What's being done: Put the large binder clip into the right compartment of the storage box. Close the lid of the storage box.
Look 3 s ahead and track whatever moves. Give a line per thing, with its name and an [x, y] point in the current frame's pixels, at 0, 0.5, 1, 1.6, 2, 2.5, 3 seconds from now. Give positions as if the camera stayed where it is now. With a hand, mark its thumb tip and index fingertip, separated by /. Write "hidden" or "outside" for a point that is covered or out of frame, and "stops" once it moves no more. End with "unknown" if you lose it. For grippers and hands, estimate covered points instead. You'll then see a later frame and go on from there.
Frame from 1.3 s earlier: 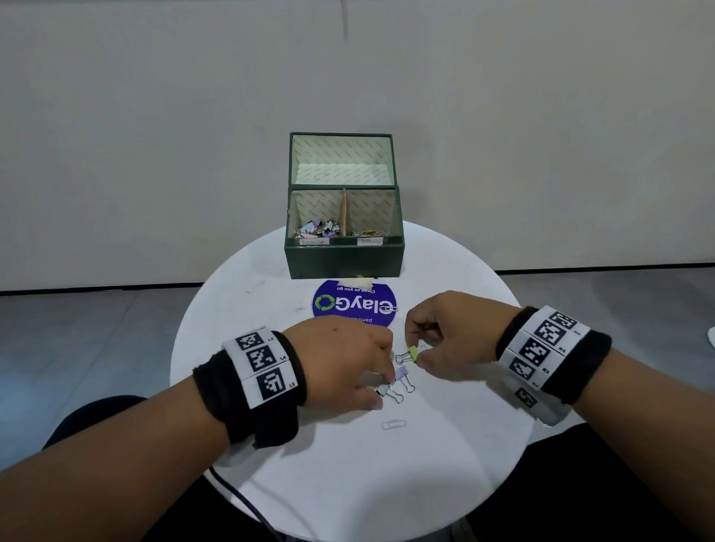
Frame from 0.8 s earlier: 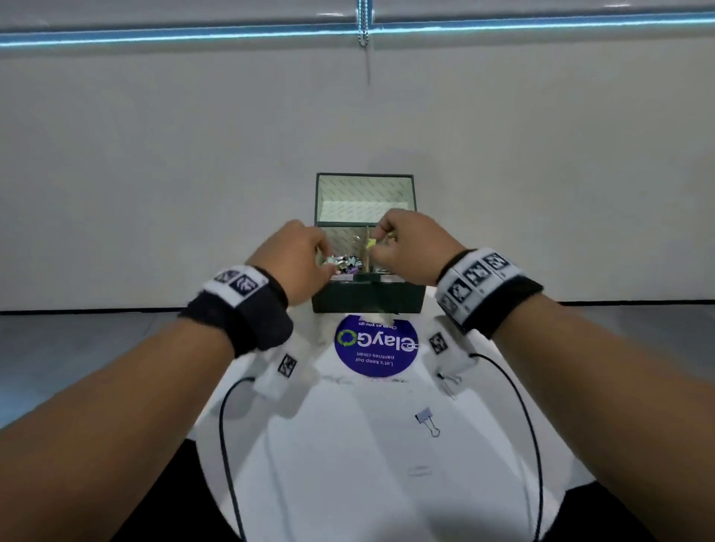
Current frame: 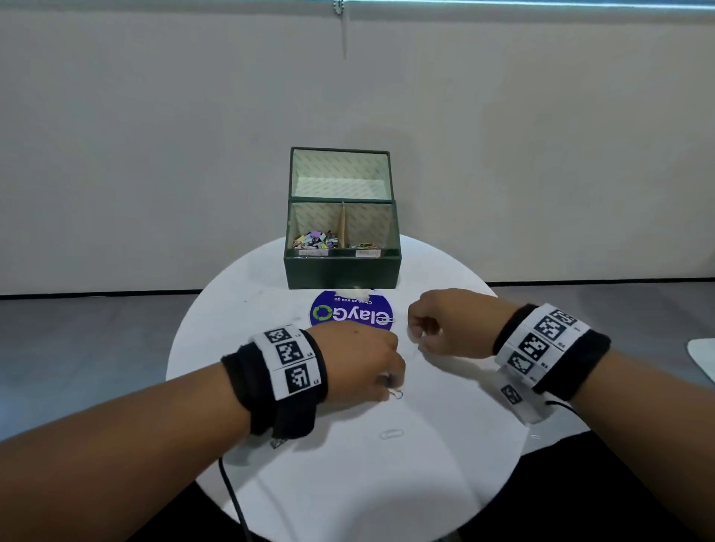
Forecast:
lavender binder clip: [393, 390] [319, 212] [311, 237] stops
small dark binder clip: [366, 270] [330, 218] hidden hidden hidden hidden hidden
silver paper clip: [391, 434] [391, 434] [391, 434] [383, 340] [378, 287] [373, 229] hidden
left hand: [392, 392]/[396, 387] [324, 214]/[311, 207] [280, 316]/[284, 316] [291, 279]/[297, 257] [295, 279]/[306, 243] stops
right hand: [424, 340]/[419, 340] [325, 222]/[332, 217] [401, 382]/[438, 363] [391, 413]/[385, 416] [393, 379]/[383, 378] [365, 234]/[361, 231] [381, 342]/[374, 322]

